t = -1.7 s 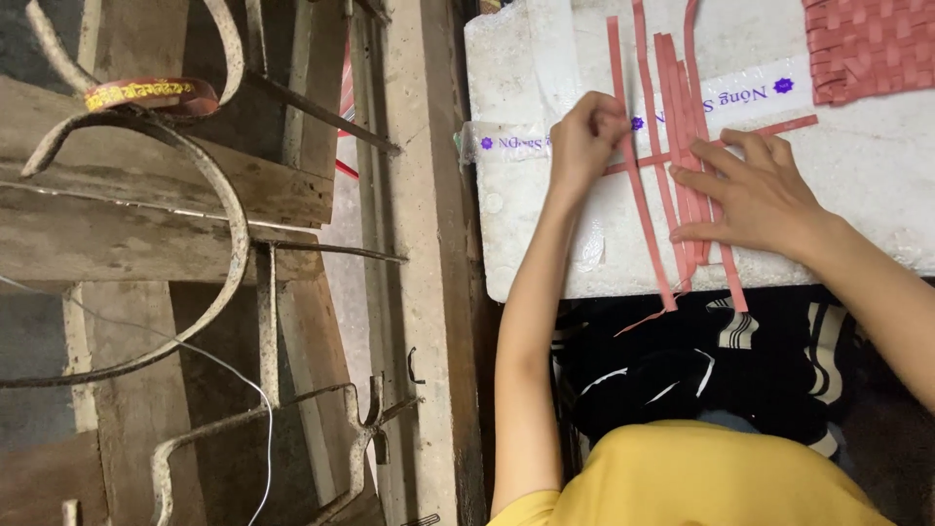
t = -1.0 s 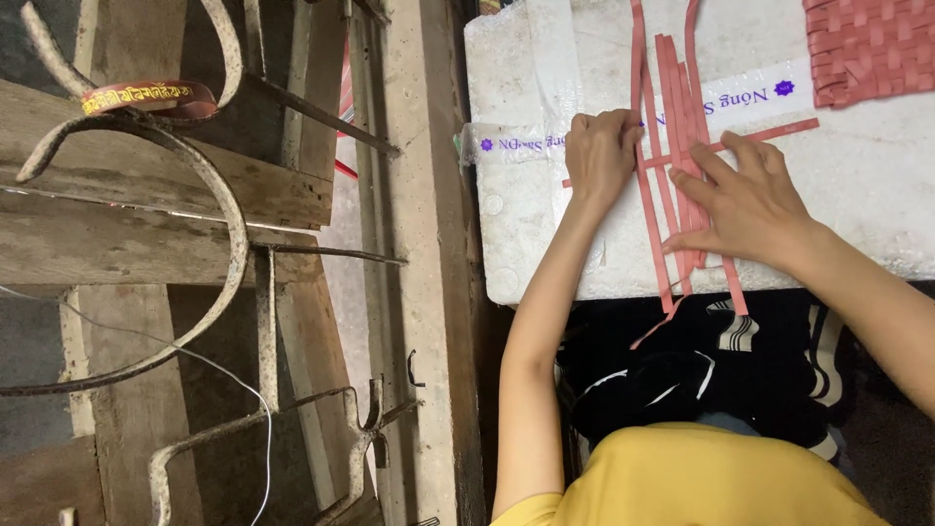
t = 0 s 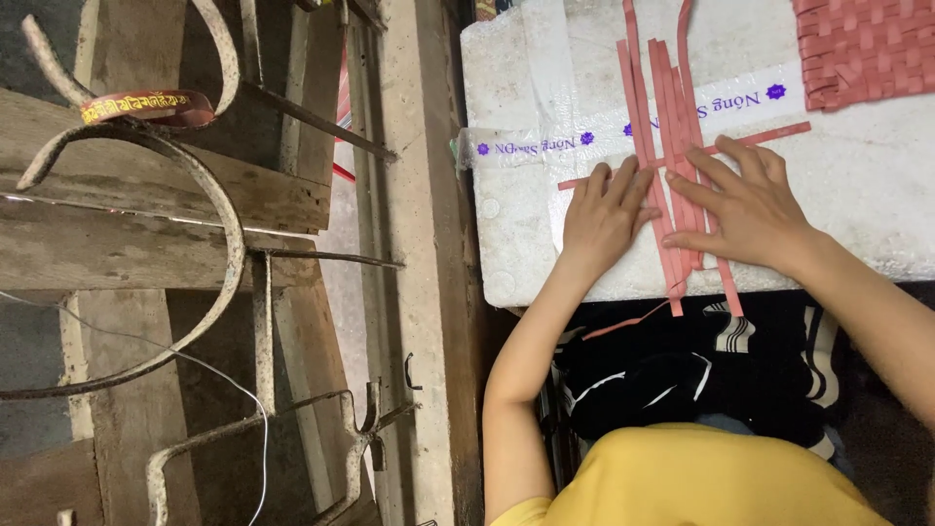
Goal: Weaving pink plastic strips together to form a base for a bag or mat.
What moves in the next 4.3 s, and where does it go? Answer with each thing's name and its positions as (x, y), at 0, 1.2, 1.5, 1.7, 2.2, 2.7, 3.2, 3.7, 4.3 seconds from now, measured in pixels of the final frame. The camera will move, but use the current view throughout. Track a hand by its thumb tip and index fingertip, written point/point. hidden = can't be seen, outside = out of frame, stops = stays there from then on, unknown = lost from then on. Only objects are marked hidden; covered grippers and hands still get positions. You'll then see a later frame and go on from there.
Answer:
left hand: (663, 207)/(649, 166) (657, 207)/(656, 162) (656, 206)/(661, 162) (666, 203)/(661, 161) (691, 218)/(660, 161) (690, 217)/(664, 158) (686, 224)/(663, 161) (686, 220)/(684, 168) (685, 222)/(687, 172)
right hand: (671, 244)/(668, 177) (667, 244)/(670, 173) (675, 243)/(668, 170) (693, 250)/(674, 176) (698, 271)/(677, 180) (692, 269)/(686, 177) (689, 248)/(684, 176) (688, 245)/(684, 164) (689, 242)/(686, 158)

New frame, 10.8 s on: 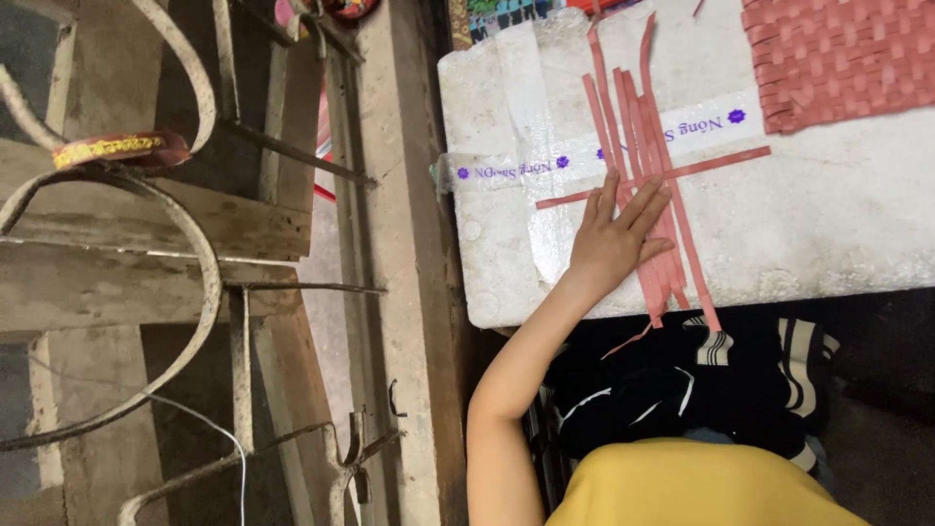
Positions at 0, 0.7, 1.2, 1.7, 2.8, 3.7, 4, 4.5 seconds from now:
pink plastic strip: hidden hidden (707, 103) (663, 98) (663, 97) (652, 93) (657, 92) (669, 91)

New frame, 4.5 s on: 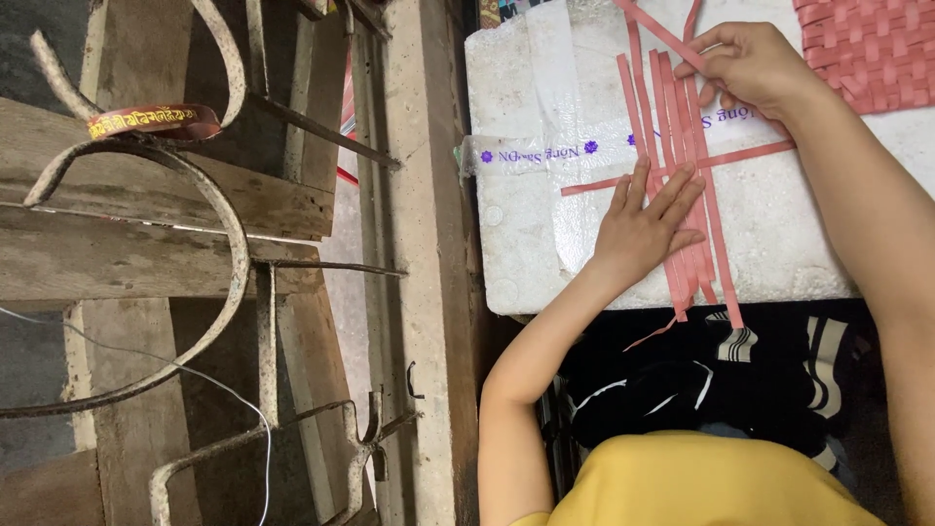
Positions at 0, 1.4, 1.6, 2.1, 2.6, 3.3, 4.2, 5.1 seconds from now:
pink plastic strip: (713, 73) (723, 65) (728, 62) (750, 44) (762, 34) (727, 66) (704, 122) (697, 116)
right hand: (701, 66)/(685, 59) (713, 59)/(696, 47) (719, 54)/(700, 43) (764, 34)/(739, 25) (784, 29)/(758, 23) (726, 61)/(716, 61) (731, 116)/(726, 123) (687, 50)/(680, 53)

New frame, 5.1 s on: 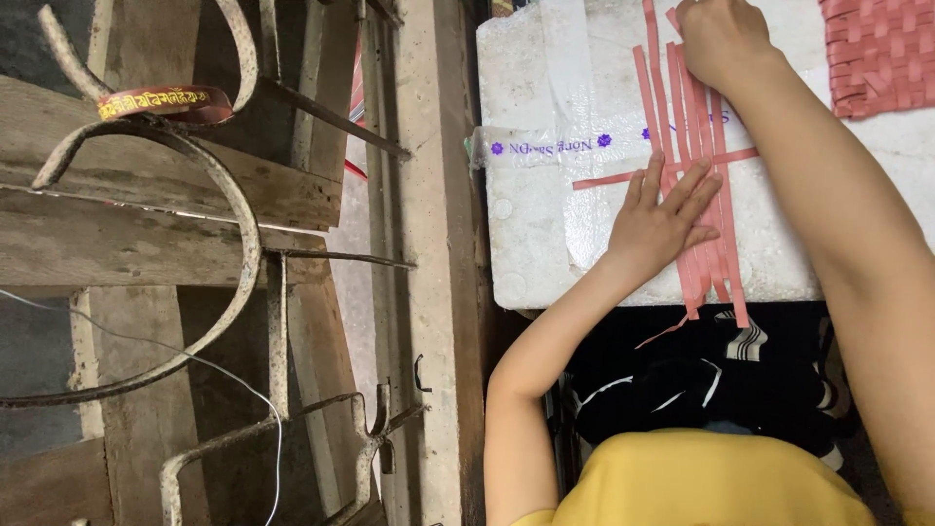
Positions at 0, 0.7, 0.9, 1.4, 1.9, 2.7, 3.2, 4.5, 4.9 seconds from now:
pink plastic strip: (716, 110) (718, 118) (717, 120) (723, 126) (727, 126) (730, 130) (719, 123) (702, 103) (711, 118)
right hand: (708, 41)/(701, 44) (684, 40)/(680, 49) (690, 52)/(679, 66) (713, 37)/(721, 40) (707, 29)/(703, 41) (686, 73)/(679, 58) (647, 82)/(684, 95) (673, 42)/(672, 55) (654, 66)/(657, 70)

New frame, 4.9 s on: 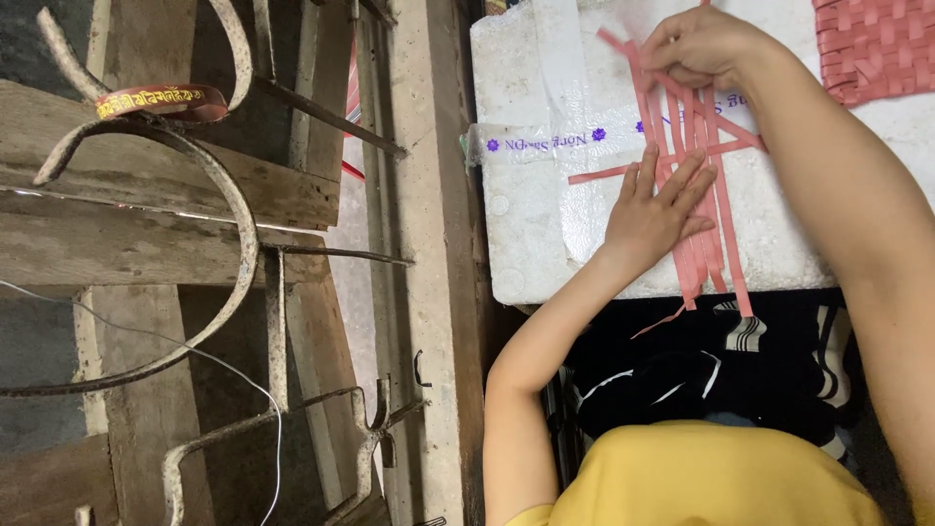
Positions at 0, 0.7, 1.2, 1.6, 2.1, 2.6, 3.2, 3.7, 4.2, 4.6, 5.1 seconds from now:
pink plastic strip: (704, 111) (694, 86) (700, 98) (698, 89) (704, 102) (711, 118) (725, 106) (722, 95) (731, 126) stops
right hand: (647, 61)/(649, 64) (667, 27)/(656, 33) (663, 13)/(677, 17) (637, 47)/(650, 46) (660, 45)/(656, 61) (668, 51)/(671, 42) (681, 78)/(666, 88) (680, 113)/(678, 127) (684, 133)/(679, 145) (723, 115)/(713, 122) (733, 131)/(721, 126)

